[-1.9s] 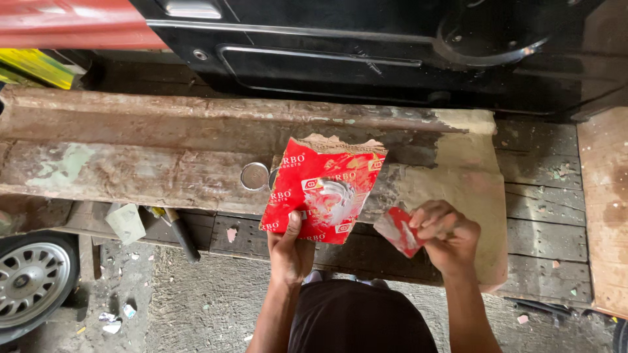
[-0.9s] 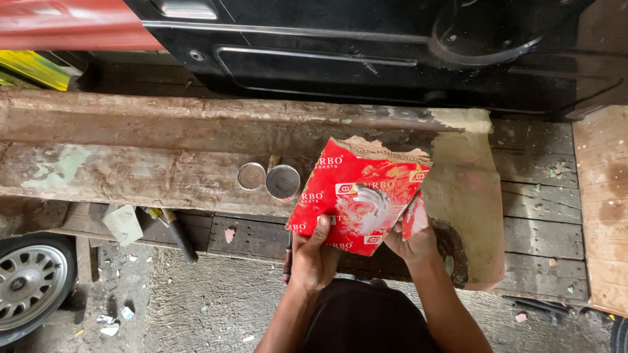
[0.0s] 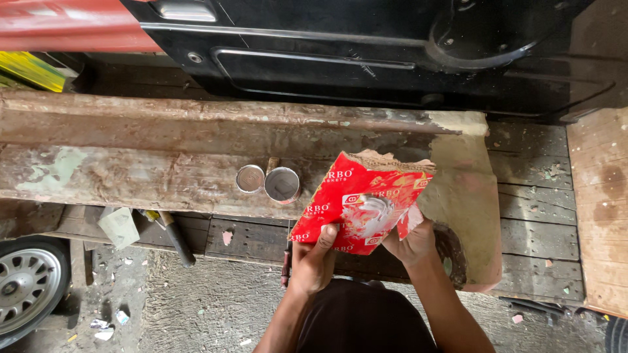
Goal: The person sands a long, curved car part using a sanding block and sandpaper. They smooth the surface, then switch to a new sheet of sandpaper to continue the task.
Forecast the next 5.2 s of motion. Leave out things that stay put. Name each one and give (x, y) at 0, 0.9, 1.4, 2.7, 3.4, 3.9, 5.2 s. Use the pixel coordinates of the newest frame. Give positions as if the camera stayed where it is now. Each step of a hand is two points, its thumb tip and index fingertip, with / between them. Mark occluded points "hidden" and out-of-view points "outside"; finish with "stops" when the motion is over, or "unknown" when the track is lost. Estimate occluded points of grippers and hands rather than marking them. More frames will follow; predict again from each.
red printed cardboard mixing board: (362, 201) (341, 204) (314, 193) (325, 188) (324, 186) (324, 184) (332, 182)
small red putty spreader card: (410, 221) (399, 191) (405, 188) (405, 192) (384, 187) (376, 186) hidden
left hand: (330, 228)/(334, 211) (313, 232)/(317, 216) (289, 217)/(287, 199) (302, 206)/(302, 189) (309, 209)/(308, 194) (310, 206)/(311, 192) (317, 202)/(313, 189)
right hand: (410, 203)/(386, 183) (388, 210)/(391, 177) (415, 194)/(417, 191) (399, 198)/(399, 190) (380, 199)/(379, 196) (378, 198)/(379, 202) (363, 217)/(361, 211)

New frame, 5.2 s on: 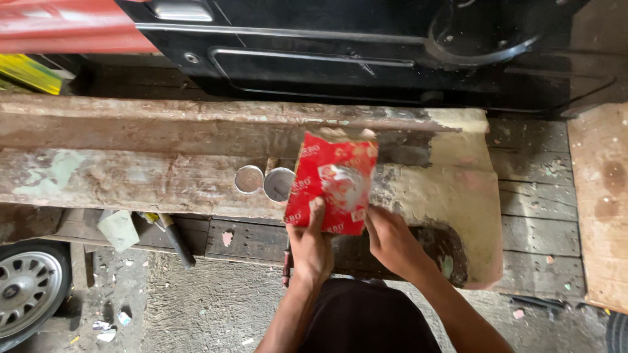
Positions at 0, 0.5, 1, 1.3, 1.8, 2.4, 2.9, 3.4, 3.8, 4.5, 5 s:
red printed cardboard mixing board: (332, 182) (312, 184) (329, 192) (330, 196) (329, 201) (326, 200) (330, 199) (342, 205) stops
small red putty spreader card: hidden (394, 197) (403, 192) (417, 181) (398, 186) (371, 218) (396, 201) (411, 184) (400, 185) (371, 183) (362, 189)
left hand: (317, 203)/(312, 190) (294, 202)/(294, 189) (305, 205)/(308, 191) (307, 209)/(309, 194) (307, 213)/(307, 197) (301, 211)/(302, 195) (312, 210)/(313, 201) (325, 216)/(321, 206) (327, 213)/(327, 205) (329, 215)/(336, 216) (329, 215)/(334, 215)
right hand: (364, 217)/(361, 211) (398, 208)/(395, 204) (413, 199)/(411, 196) (430, 188)/(426, 182) (410, 194)/(412, 192) (383, 225)/(381, 218) (411, 207)/(407, 206) (417, 193)/(423, 189) (411, 195)/(415, 189) (380, 198)/(385, 196) (366, 210)/(367, 199)

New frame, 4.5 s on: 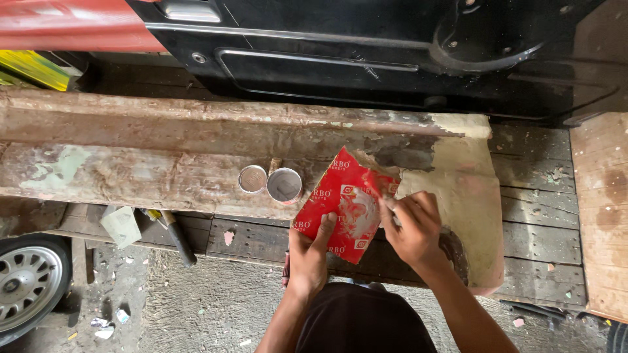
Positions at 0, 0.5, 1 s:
right hand: (382, 200)/(387, 198) (367, 212)/(369, 201) (391, 201)/(393, 196)

